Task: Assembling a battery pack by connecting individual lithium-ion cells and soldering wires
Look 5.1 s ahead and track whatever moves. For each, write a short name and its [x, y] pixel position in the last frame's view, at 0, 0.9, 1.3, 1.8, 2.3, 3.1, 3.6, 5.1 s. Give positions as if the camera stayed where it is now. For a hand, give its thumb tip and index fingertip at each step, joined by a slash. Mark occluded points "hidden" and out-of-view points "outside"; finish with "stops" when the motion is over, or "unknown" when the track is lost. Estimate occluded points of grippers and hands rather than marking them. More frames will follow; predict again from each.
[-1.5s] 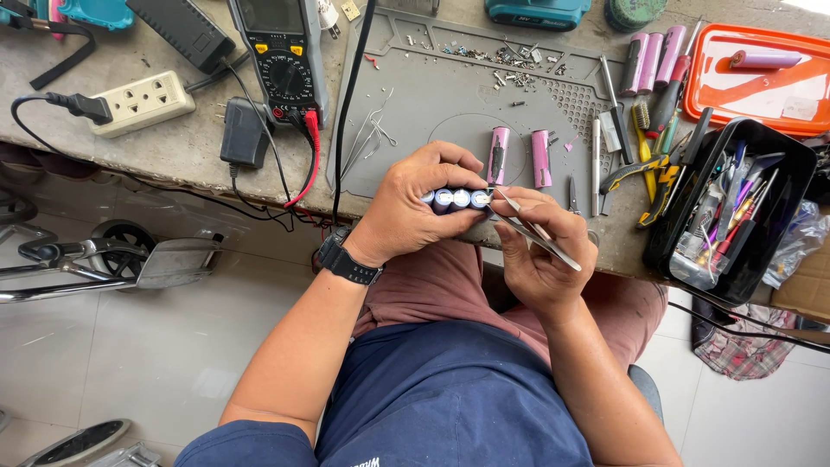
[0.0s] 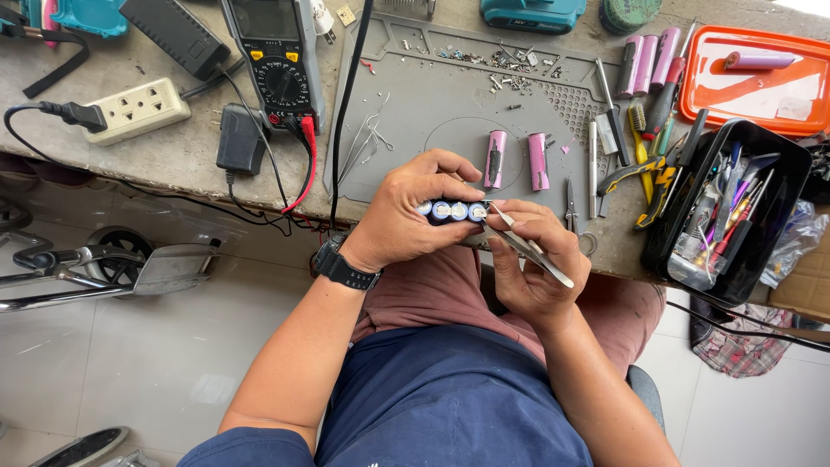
blue-cell battery pack: [450, 211] [450, 205] [450, 206] [448, 206] [449, 206] [451, 210] [455, 213] [457, 196]
metal tweezers: [529, 249] [515, 256] [516, 250] [506, 259] [507, 254] [504, 242] [489, 239] hidden
left hand: [484, 224]/[482, 197] [482, 218]/[481, 190] [482, 217]/[481, 192] [481, 218]/[479, 192] [481, 216]/[477, 192] [482, 213]/[483, 196] [482, 212]/[483, 197] [481, 209]/[461, 161]
right hand: [487, 235]/[513, 231] [483, 234]/[495, 234] [483, 229]/[495, 228] [480, 234]/[486, 235] [480, 233]/[496, 231] [486, 223]/[508, 218] [485, 220]/[498, 214] [612, 202]/[604, 186]

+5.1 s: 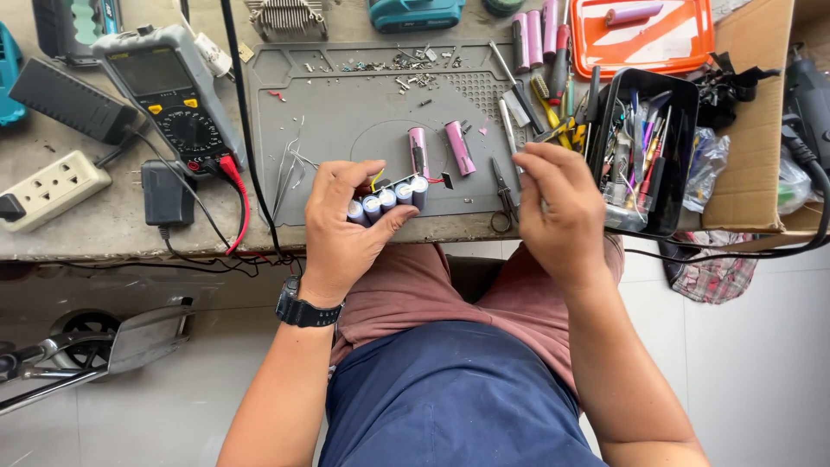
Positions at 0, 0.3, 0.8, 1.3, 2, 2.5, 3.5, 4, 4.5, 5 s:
blue-cell battery pack: [386, 198] [392, 212] [387, 209] [387, 205] [399, 217] [398, 217] [396, 214] [393, 212] [392, 207] [411, 210]
silver craft knife: [510, 137] [510, 137] [502, 115] [477, 233] [454, 265] [453, 263] [446, 256] [446, 259] [466, 240] [498, 199]
left hand: [413, 205]/[380, 165] [415, 214]/[394, 189] [406, 207]/[385, 191] [409, 204]/[387, 190] [414, 211]/[400, 196] [412, 209]/[400, 195] [406, 207]/[395, 194] [402, 203]/[388, 192] [412, 208]/[385, 185] [453, 249]/[376, 164]
right hand: [529, 170]/[517, 157] [492, 151]/[475, 143] [504, 123]/[502, 102] [472, 197]/[460, 190] [435, 224]/[422, 218] [434, 223]/[423, 215] [429, 217]/[419, 210] [440, 228]/[428, 225] [467, 215]/[451, 190] [464, 192]/[456, 176]

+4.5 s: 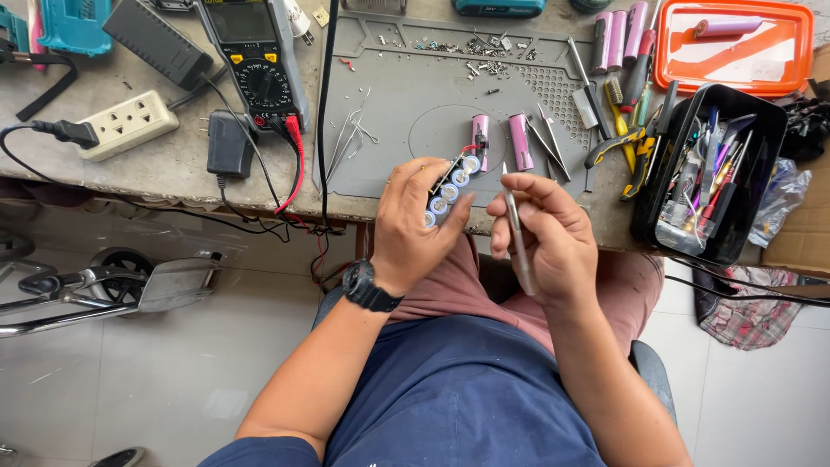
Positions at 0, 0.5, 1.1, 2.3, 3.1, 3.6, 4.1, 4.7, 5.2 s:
blue-cell battery pack: [449, 189] [469, 194] [471, 195] [463, 201] stops
silver craft knife: [517, 233] [555, 198] [560, 202] [541, 199] [542, 198] [540, 206] [542, 201] stops
left hand: [469, 193]/[446, 165] [503, 241]/[444, 142] [461, 225]/[470, 148] [459, 222]/[456, 175] [463, 221]/[453, 174] [471, 228]/[461, 178] [460, 207]/[464, 179] stops
right hand: [521, 209]/[509, 181] [522, 186]/[514, 168] [517, 191]/[525, 182] [488, 186]/[504, 186] [481, 186]/[498, 187] [480, 189]/[497, 191] [482, 192]/[500, 192] [491, 187]/[507, 188] [483, 188]/[500, 188]

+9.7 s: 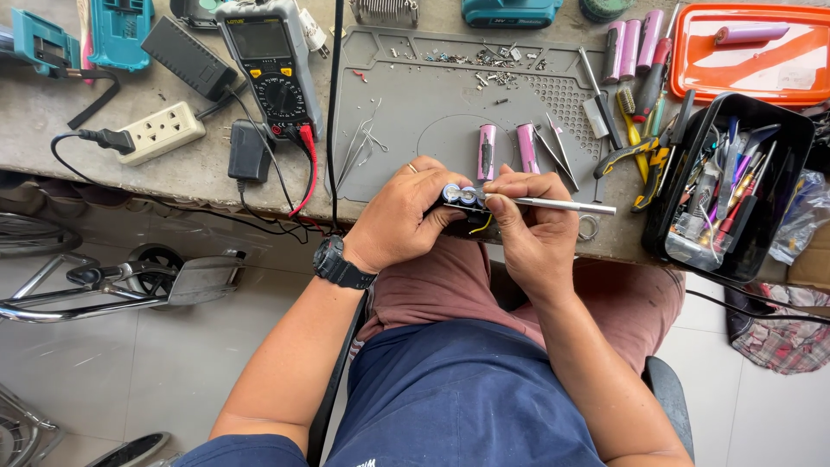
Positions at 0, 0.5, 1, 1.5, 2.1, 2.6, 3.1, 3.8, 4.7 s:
silver craft knife: [546, 202] [558, 194] [545, 200] [546, 197] [546, 194] [553, 186] [546, 192] [544, 187] [557, 203]

